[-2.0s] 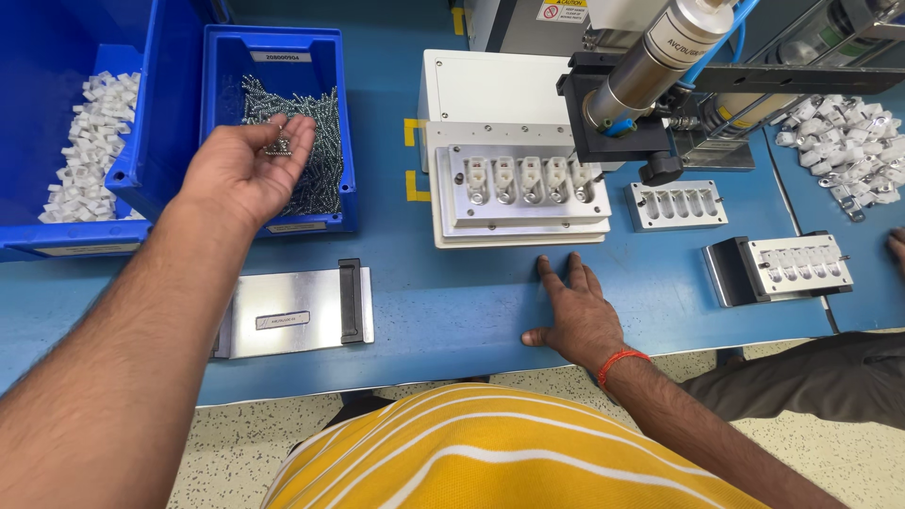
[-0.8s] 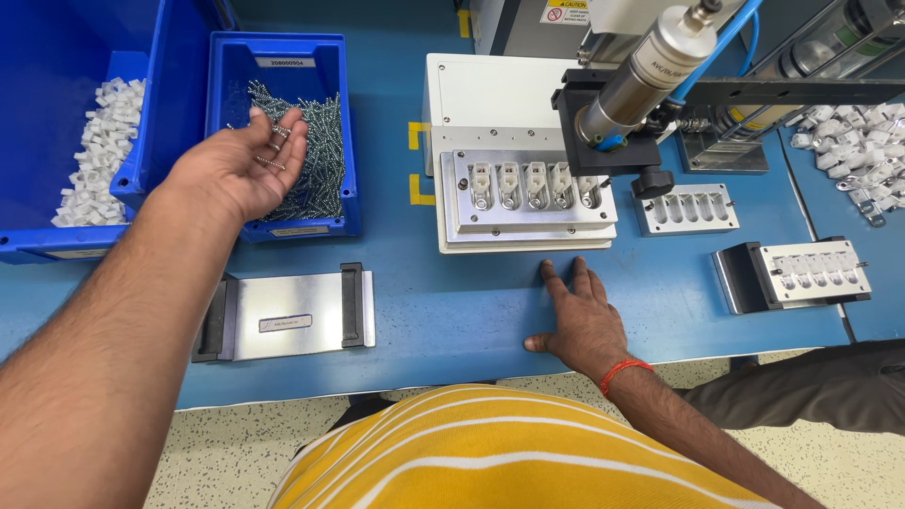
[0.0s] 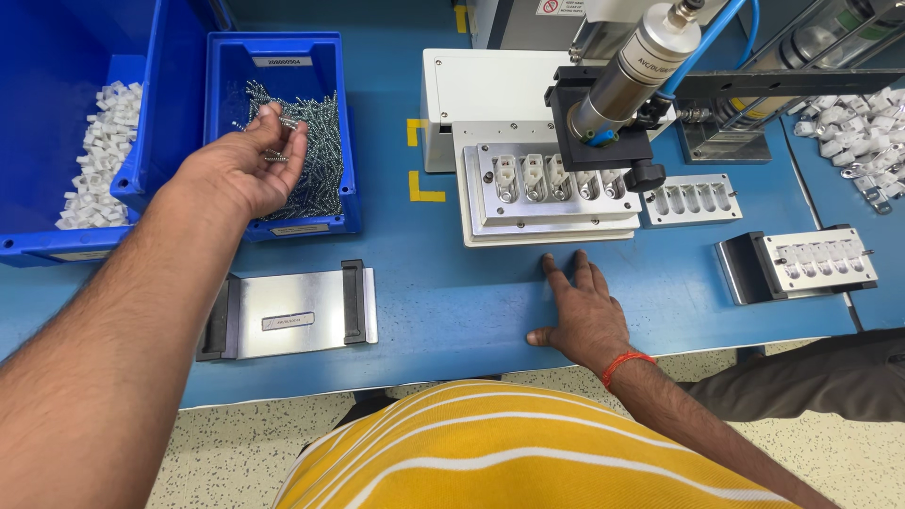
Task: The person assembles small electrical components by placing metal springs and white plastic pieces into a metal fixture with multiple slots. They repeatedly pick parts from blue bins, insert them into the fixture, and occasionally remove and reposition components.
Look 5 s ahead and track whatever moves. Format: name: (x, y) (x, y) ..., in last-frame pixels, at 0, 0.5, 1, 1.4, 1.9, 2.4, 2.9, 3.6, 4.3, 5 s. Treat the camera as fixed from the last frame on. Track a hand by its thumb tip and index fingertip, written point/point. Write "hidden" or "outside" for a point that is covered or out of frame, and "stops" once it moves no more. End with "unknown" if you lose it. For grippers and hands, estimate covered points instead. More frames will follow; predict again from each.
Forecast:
bunch of metal springs: (274, 141) (269, 153) (271, 168) (285, 163) (288, 161) (385, 255) (473, 282) (499, 261) (484, 271) (434, 302)
small metal spring: hidden hidden hidden hidden hidden (409, 222) (518, 244) (697, 153) (630, 154) (572, 155)
left hand: (279, 91)/(288, 102) (289, 91)/(295, 111) (291, 112)/(291, 131) (300, 122)/(299, 122) (299, 128)/(297, 123) (387, 210)/(398, 209) (500, 222)/(510, 224) (498, 222)/(527, 222) (504, 226)/(522, 228) (459, 244)/(472, 247)

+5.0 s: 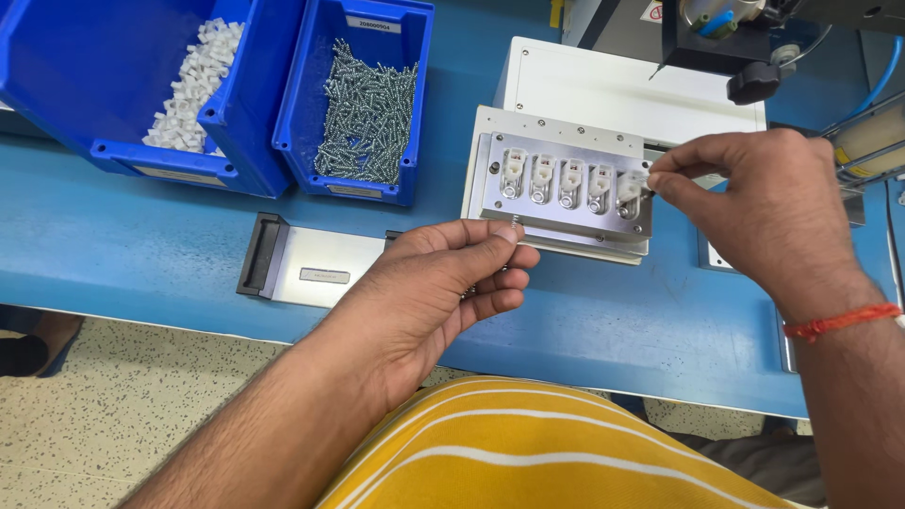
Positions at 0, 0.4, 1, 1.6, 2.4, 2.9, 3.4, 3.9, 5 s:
bunch of metal springs: (472, 288) (462, 281) (464, 279) (459, 276) (459, 275) hidden hidden hidden hidden
small metal spring: (646, 173) (641, 172) (635, 174) (674, 145) (623, 195) hidden hidden hidden hidden
small metal spring: hidden hidden hidden hidden hidden (586, 198) (582, 163) (573, 191) (631, 138)
left hand: (511, 237)/(522, 243) (500, 230)/(508, 238) (502, 227)/(512, 236) (501, 223)/(510, 231) (506, 222)/(514, 229) (565, 201)/(578, 211) (545, 202)/(574, 204) (575, 224)/(577, 203) (522, 204)/(527, 216)
right hand: (661, 184)/(669, 175) (658, 177)/(671, 167) (651, 174)/(677, 176) (704, 149)/(690, 160) (634, 184)/(643, 166) (604, 211)/(596, 186) (597, 168)/(603, 154) (579, 168)/(595, 159) (649, 151)/(653, 141)

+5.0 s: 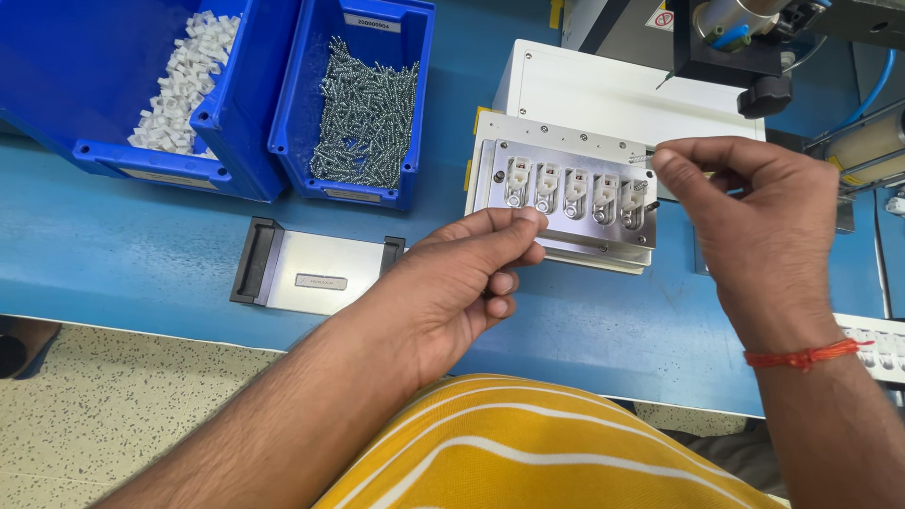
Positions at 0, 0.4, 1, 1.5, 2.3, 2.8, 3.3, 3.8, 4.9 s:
bunch of metal springs: hidden hidden hidden (514, 247) (503, 237) (512, 238) (461, 204) (480, 200) hidden
small metal spring: (645, 153) (608, 196) hidden hidden hidden hidden hidden hidden hidden
small metal spring: hidden hidden (589, 209) (615, 167) hidden hidden hidden hidden hidden
small metal spring: hidden hidden hidden hidden hidden (526, 243) (564, 168) (553, 175) hidden
left hand: (536, 221)/(540, 232) (514, 219)/(517, 240) (575, 204)/(581, 235) (547, 206)/(565, 218) (511, 267)/(523, 197) (512, 236)/(527, 199) (475, 218)/(465, 171) (467, 206)/(456, 186) (475, 178)/(462, 162)
right hand: (663, 167)/(667, 157) (621, 188)/(627, 182) (615, 218)/(606, 196) (631, 191)/(632, 171) (561, 216)/(557, 185) (544, 248)/(544, 226) (579, 169)/(585, 157) (571, 177)/(572, 167) (552, 172)/(555, 150)

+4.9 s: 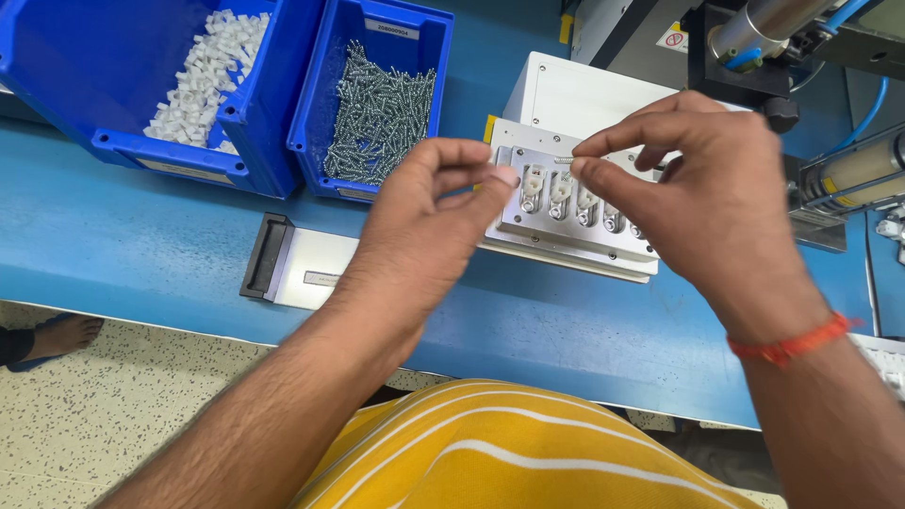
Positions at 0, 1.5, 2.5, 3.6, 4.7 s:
handful of white plastic pieces: hidden (214, 83) hidden (480, 272) (510, 281)
small white plastic piece: hidden hidden hidden (668, 195) (645, 208)
left hand: (507, 179)/(490, 164) (216, 40)/(251, 62) outside/(317, 27) (491, 239)/(517, 236) (554, 216)/(563, 222)
right hand: (576, 178)/(580, 156) (599, 277)/(612, 270) (589, 223)/(577, 208) (701, 184)/(693, 181) (666, 197)/(661, 193)

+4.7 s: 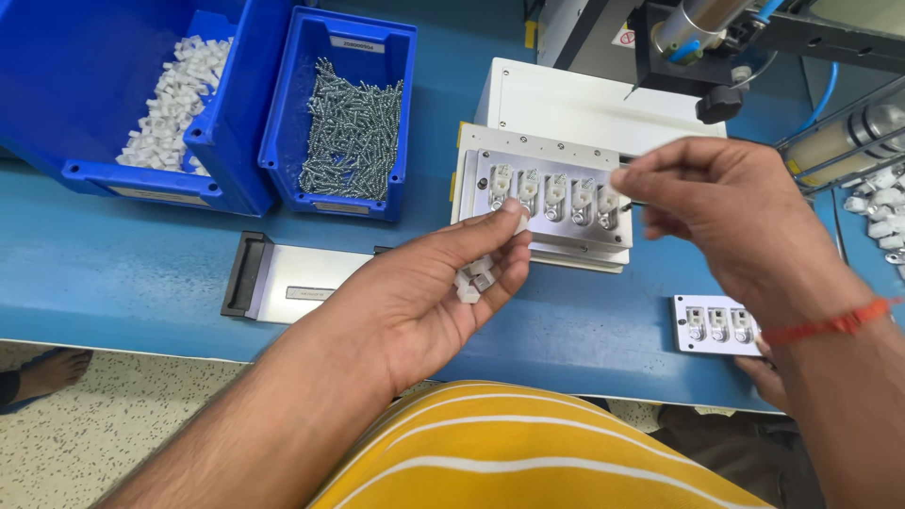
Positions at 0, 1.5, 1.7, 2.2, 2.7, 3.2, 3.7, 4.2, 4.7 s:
handful of white plastic pieces: (474, 277) (437, 300) (443, 292) (477, 287) (472, 281) (418, 293) hidden hidden hidden
small white plastic piece: (519, 222) (583, 186) (580, 187) (580, 189) (580, 190) (579, 192) (579, 192) (579, 192) hidden
small white plastic piece: hidden hidden (465, 248) (507, 237) (428, 238) (377, 239) (340, 239) hidden hidden
left hand: (510, 211)/(521, 217) (465, 211)/(497, 241) (466, 217)/(503, 236) (502, 229)/(517, 236) (495, 222)/(522, 234) (433, 253)/(451, 261) (337, 259)/(322, 253) (383, 247)/(369, 246) (542, 217)/(517, 241)
right hand: (620, 187)/(617, 183) (593, 185)/(600, 184) (591, 185)/(596, 182) (554, 242)/(536, 212) (559, 221)/(546, 203) (539, 259)/(529, 253) (476, 377)/(483, 358) (488, 316)/(481, 294) (560, 239)/(542, 216)

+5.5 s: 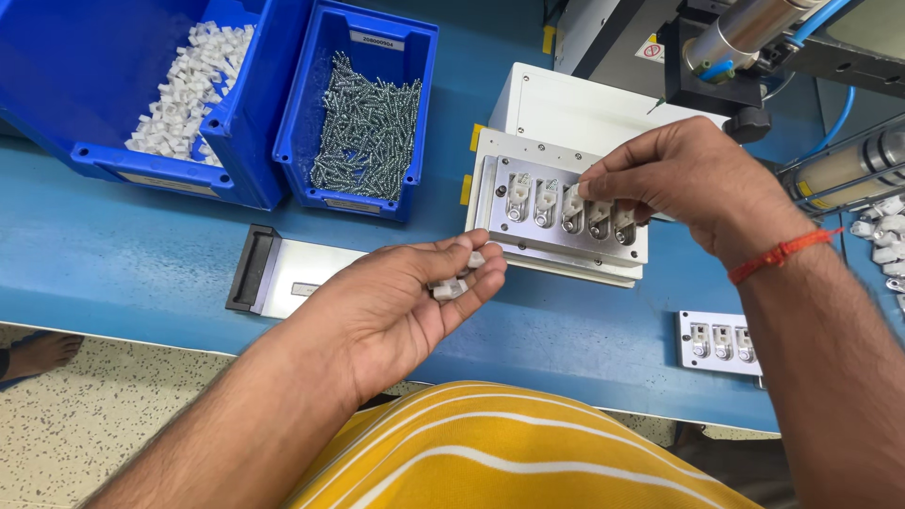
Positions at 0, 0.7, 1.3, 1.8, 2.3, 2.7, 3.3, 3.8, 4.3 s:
handful of white plastic pieces: (452, 283) (465, 259) (460, 264) (428, 272) (434, 267) (451, 278) (325, 166) hidden hidden
small white plastic piece: (475, 260) (504, 220) (587, 168) (551, 184) (548, 189) stops
small white plastic piece: hidden hidden hidden (448, 249) (465, 225) (494, 239) (543, 165) (529, 177) (517, 183)
left hand: (466, 243)/(489, 244) (494, 201)/(514, 213) (483, 203)/(507, 214) (446, 246)/(473, 231) (456, 225)/(481, 217) (488, 241)/(509, 232) (339, 129)/(350, 112) (164, 39)/outside (418, 217)/(422, 174)
right hand: (591, 189)/(592, 186) (563, 207)/(561, 176) (589, 182)/(584, 167) (565, 184)/(568, 181) (561, 189)/(564, 180) (522, 238)/(507, 217) (548, 182)/(540, 167) (545, 177)/(542, 171) (529, 178)/(533, 178)

